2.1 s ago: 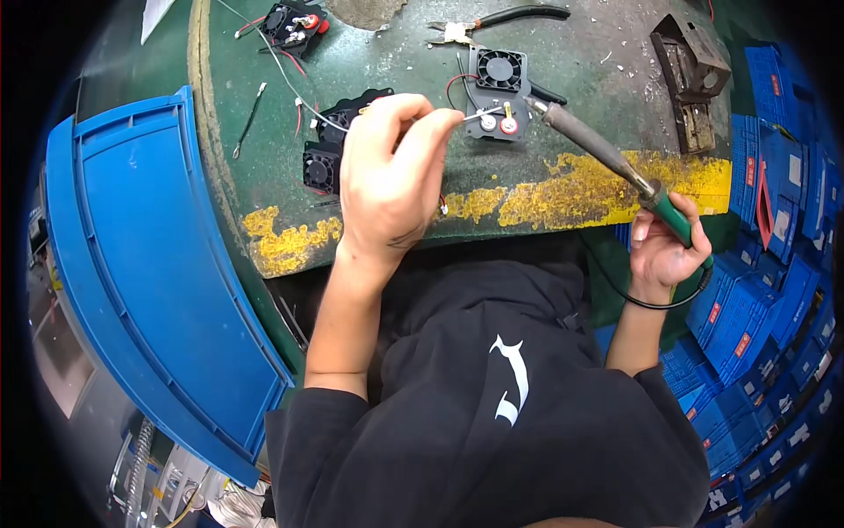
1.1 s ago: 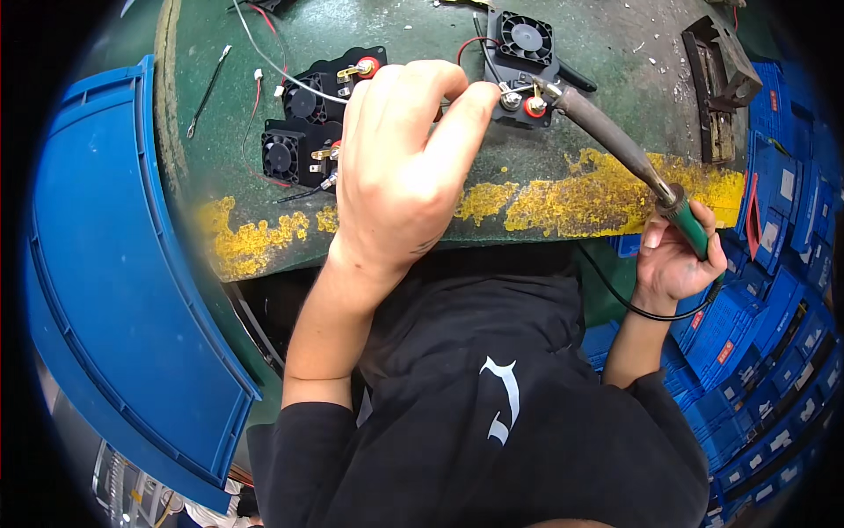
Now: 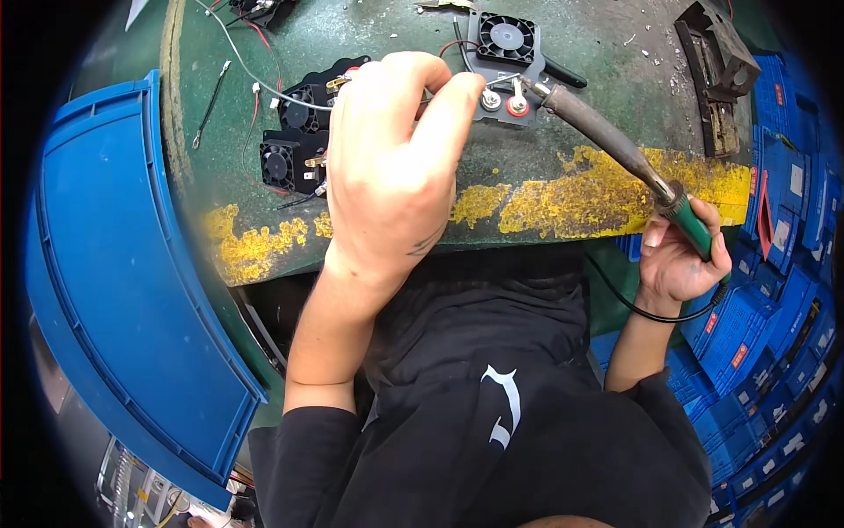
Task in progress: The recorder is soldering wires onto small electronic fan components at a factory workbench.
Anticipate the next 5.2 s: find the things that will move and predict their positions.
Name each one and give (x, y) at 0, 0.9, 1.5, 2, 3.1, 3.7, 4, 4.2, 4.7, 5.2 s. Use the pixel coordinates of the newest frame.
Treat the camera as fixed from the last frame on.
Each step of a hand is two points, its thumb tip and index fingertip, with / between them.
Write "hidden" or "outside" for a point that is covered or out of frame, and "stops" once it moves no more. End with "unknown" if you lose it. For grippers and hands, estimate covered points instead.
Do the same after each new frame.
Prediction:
green-handled soldering iron: (634, 160) (633, 161) (632, 162) (629, 163) (625, 165) (632, 180) stops
silver solder wire: (298, 103) (300, 103) (290, 104) (294, 118) (291, 123) (281, 121) (282, 126) (283, 121) (295, 115) (293, 112)
left hand: (458, 112)/(466, 80) (448, 106)/(471, 81) (440, 96)/(454, 76) (441, 119)/(443, 99) (418, 151)/(437, 134) (420, 148)/(435, 132) (424, 140)/(442, 117) (429, 140)/(449, 102) (446, 130)/(463, 98) (442, 128)/(460, 94)
right hand: (724, 241)/(695, 192) (724, 243)/(694, 194) (723, 245)/(692, 195) (720, 243)/(690, 196) (713, 254)/(686, 208) (715, 282)/(690, 227) (705, 297)/(685, 241) (701, 301)/(682, 242) (703, 295)/(682, 238) (705, 295)/(684, 239)

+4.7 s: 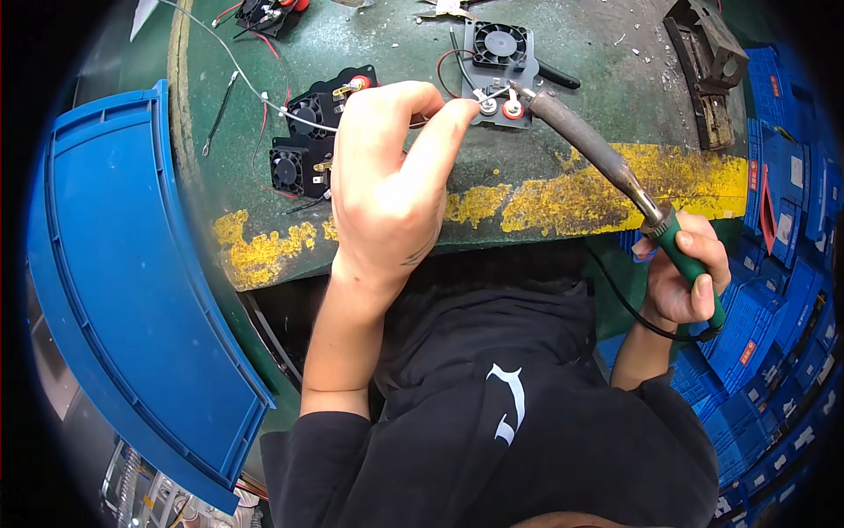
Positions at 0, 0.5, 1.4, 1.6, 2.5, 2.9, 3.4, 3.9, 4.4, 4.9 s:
green-handled soldering iron: (629, 182) (629, 182) (634, 177) (646, 169) (655, 141) (655, 140) (650, 140) (655, 138) (668, 117) (664, 112)
silver solder wire: (303, 121) (301, 119) (288, 123) (284, 124) (294, 126) (299, 125) (300, 123) (289, 144) (324, 117) (329, 115)
left hand: (447, 134)/(462, 102) (443, 131)/(459, 99) (421, 128)/(428, 102) (420, 132)/(428, 103) (439, 126)/(440, 99) (444, 128)/(445, 101) (448, 126)/(447, 97) (424, 139)/(421, 115) (505, 150)/(481, 137) (535, 134)/(482, 112)
right hand: (704, 285)/(681, 229) (707, 284)/(683, 230) (718, 273)/(692, 219) (727, 271)/(705, 218) (764, 219)/(722, 163) (763, 217)/(720, 162) (757, 213)/(714, 160) (757, 215)/(719, 162) (742, 204)/(716, 154) (738, 200)/(714, 152)

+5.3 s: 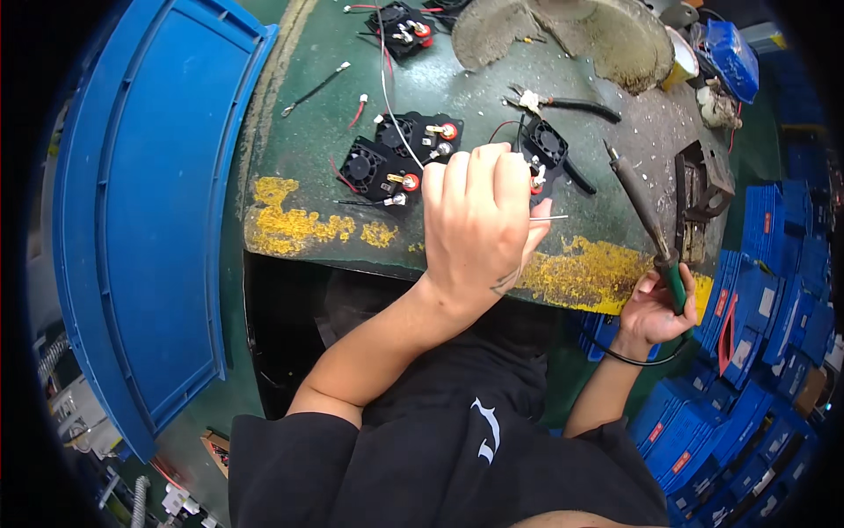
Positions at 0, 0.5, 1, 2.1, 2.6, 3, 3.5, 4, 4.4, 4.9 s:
green-handled soldering iron: (653, 231) (652, 225) (649, 222) (642, 219) (648, 225) (656, 239) (717, 286) (720, 271) (724, 263) (713, 237)
silver solder wire: (398, 128) (357, 141) (357, 95) (367, 74) (365, 65) (380, 71) (376, 74) (355, 57) (349, 64) (345, 68)
black fan assembly with terminals: (541, 158) (353, 69) (364, 51) (373, 54) stops
black fan assembly with terminals: (418, 136) (418, 136) (418, 136) (505, 155) (507, 147) (512, 153) (510, 155) (500, 150) stops
left hand: (539, 204)/(516, 186) (379, 107)/(324, 110) (361, 76)/(330, 74) (492, 179)/(527, 122) (494, 124)/(505, 105) (503, 148)/(511, 132) (500, 148)/(506, 130) (481, 116)/(484, 96) (465, 118)/(472, 99) (464, 116)/(469, 98)
right hand: (693, 303)/(682, 261) (693, 296)/(681, 256) (693, 297)/(681, 256) (687, 289)/(675, 248) (687, 298)/(677, 256) (689, 308)/(682, 268) (717, 363)/(722, 321) (728, 337)/(729, 297) (735, 321)/(732, 281) (713, 274)/(731, 251)

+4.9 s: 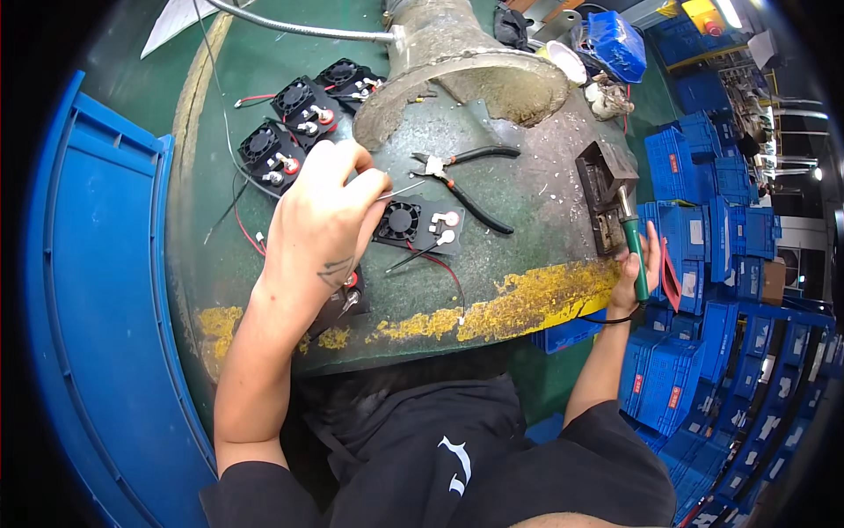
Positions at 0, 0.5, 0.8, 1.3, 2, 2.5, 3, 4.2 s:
silver solder wire: (253, 182) (259, 187) (264, 188) (269, 187) (270, 190) (272, 191) (270, 193) (264, 190)
black-handled cutting pliers: (451, 170) (451, 170) (451, 170) (451, 170) (518, 202) (494, 226) (492, 225) (506, 235)
left hand: (378, 202)/(380, 186) (389, 208)/(384, 191) (401, 231)/(390, 187) (386, 240)/(387, 187) (393, 233)/(396, 178) (391, 232)/(396, 178) (391, 235)/(396, 180) (382, 198)/(394, 168)
right hand: (638, 253)/(649, 224) (639, 265)/(650, 243) (690, 285)/(694, 267) (491, 194)/(484, 137) (557, 238)/(553, 183) (547, 263)/(529, 200) (539, 259)/(529, 202) (503, 265)/(527, 208)

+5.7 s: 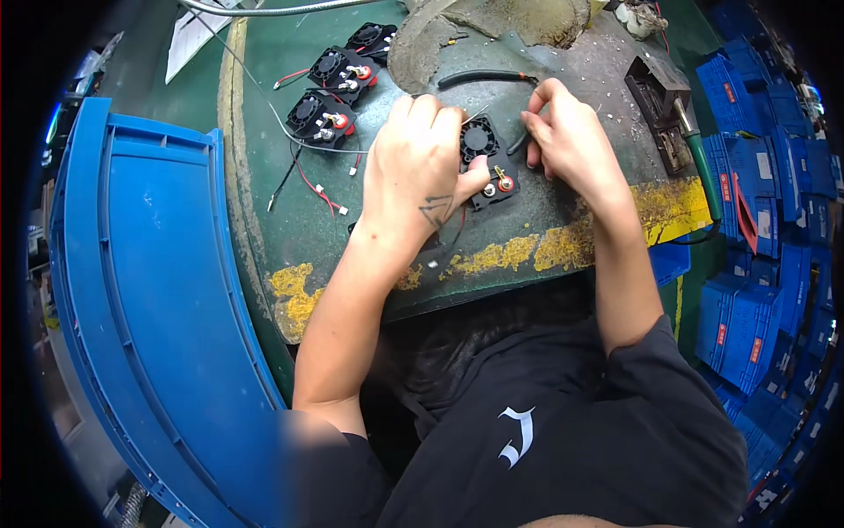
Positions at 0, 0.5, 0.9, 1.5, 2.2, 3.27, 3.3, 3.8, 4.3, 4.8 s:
green-handled soldering iron: (694, 139) (694, 139) (694, 139) (691, 138) (727, 176) (623, 206) stops
silver solder wire: (330, 149) (337, 152) (335, 151) (316, 149) (324, 165) (330, 172) (329, 172) (330, 176) (331, 174) (337, 172)
black fan assembly with terminals: (485, 158) (499, 172) stops
left hand: (478, 160)/(460, 125) (487, 173)/(471, 133) (477, 157)/(469, 125) (446, 155)/(461, 140) (463, 179)/(481, 164) (470, 202)/(485, 181) (470, 202)/(485, 181) (473, 201)/(487, 181) stops
right hand: (533, 112)/(543, 107) (531, 125)/(517, 114) (584, 117)/(576, 100) (685, 155)/(706, 122) (755, 218)/(745, 201) (689, 219)/(668, 210) (688, 219)/(667, 210) (687, 218)/(665, 205) stops

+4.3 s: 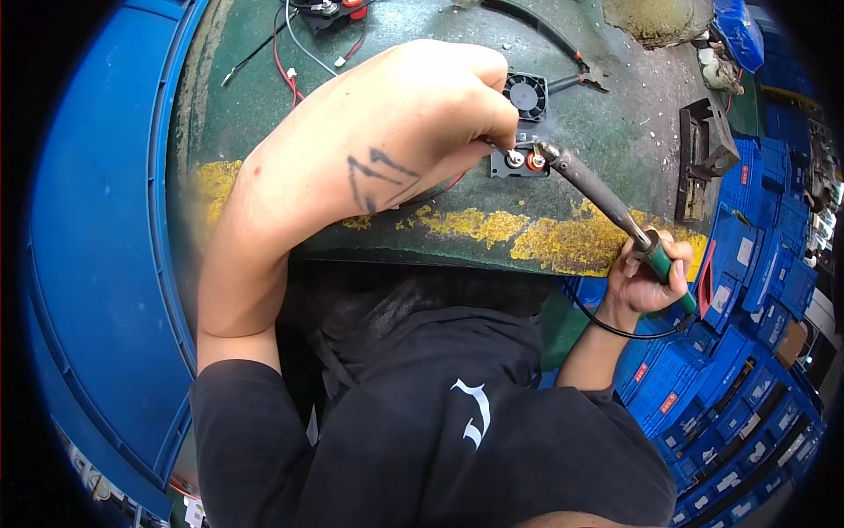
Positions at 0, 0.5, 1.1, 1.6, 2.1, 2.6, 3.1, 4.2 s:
green-handled soldering iron: (621, 218) (622, 219) (623, 219) (622, 218) (623, 218) (621, 217) (626, 216) (629, 200)
left hand: (481, 151)/(511, 135) (481, 152)/(512, 137) (480, 146)/(510, 130) (483, 146)/(513, 131) (483, 148)/(515, 132) (482, 147)/(515, 131) (474, 129)/(498, 115) (472, 136)/(495, 123)
right hand: (682, 266)/(667, 245) (682, 266)/(666, 245) (683, 267)/(666, 244) (683, 267)/(667, 245) (683, 266)/(667, 246) (683, 265)/(667, 245) (686, 266)/(670, 245) (704, 238)/(683, 221)

